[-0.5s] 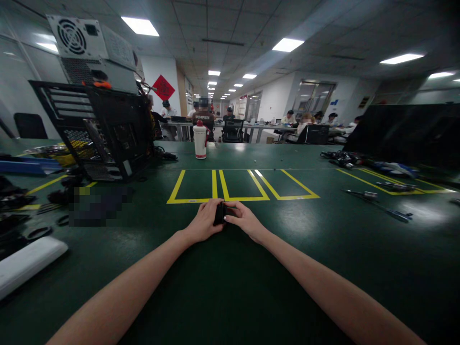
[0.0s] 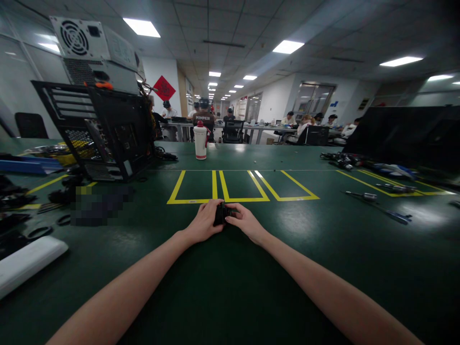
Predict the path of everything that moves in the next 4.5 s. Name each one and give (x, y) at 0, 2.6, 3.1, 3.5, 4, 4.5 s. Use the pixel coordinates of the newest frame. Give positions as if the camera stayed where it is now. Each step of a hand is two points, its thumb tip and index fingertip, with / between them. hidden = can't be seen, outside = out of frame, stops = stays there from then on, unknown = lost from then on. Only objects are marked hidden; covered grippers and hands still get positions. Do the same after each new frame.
small black plastic housing: hidden hidden hidden hidden (212, 208) (220, 204)
right hand: (227, 218)/(226, 206) (257, 245)/(252, 237) (263, 231)/(258, 227) (258, 229)/(254, 227) (233, 211)/(230, 210) (230, 205)/(227, 202)

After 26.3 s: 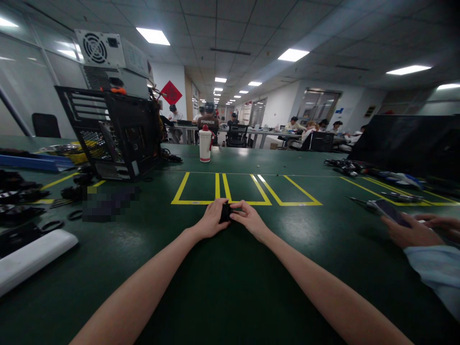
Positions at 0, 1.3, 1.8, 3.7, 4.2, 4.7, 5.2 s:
small black plastic housing: hidden hidden hidden hidden hidden (146, 232) (222, 211)
left hand: (228, 223)/(231, 202) (228, 223)/(230, 202) (222, 218)/(221, 198) unknown
right hand: (233, 217)/(233, 208) (233, 217)/(232, 205) (233, 224)/(235, 206) (238, 254)/(233, 256) (242, 218)/(242, 209) (265, 214)/(262, 209) (231, 206)/(226, 210)

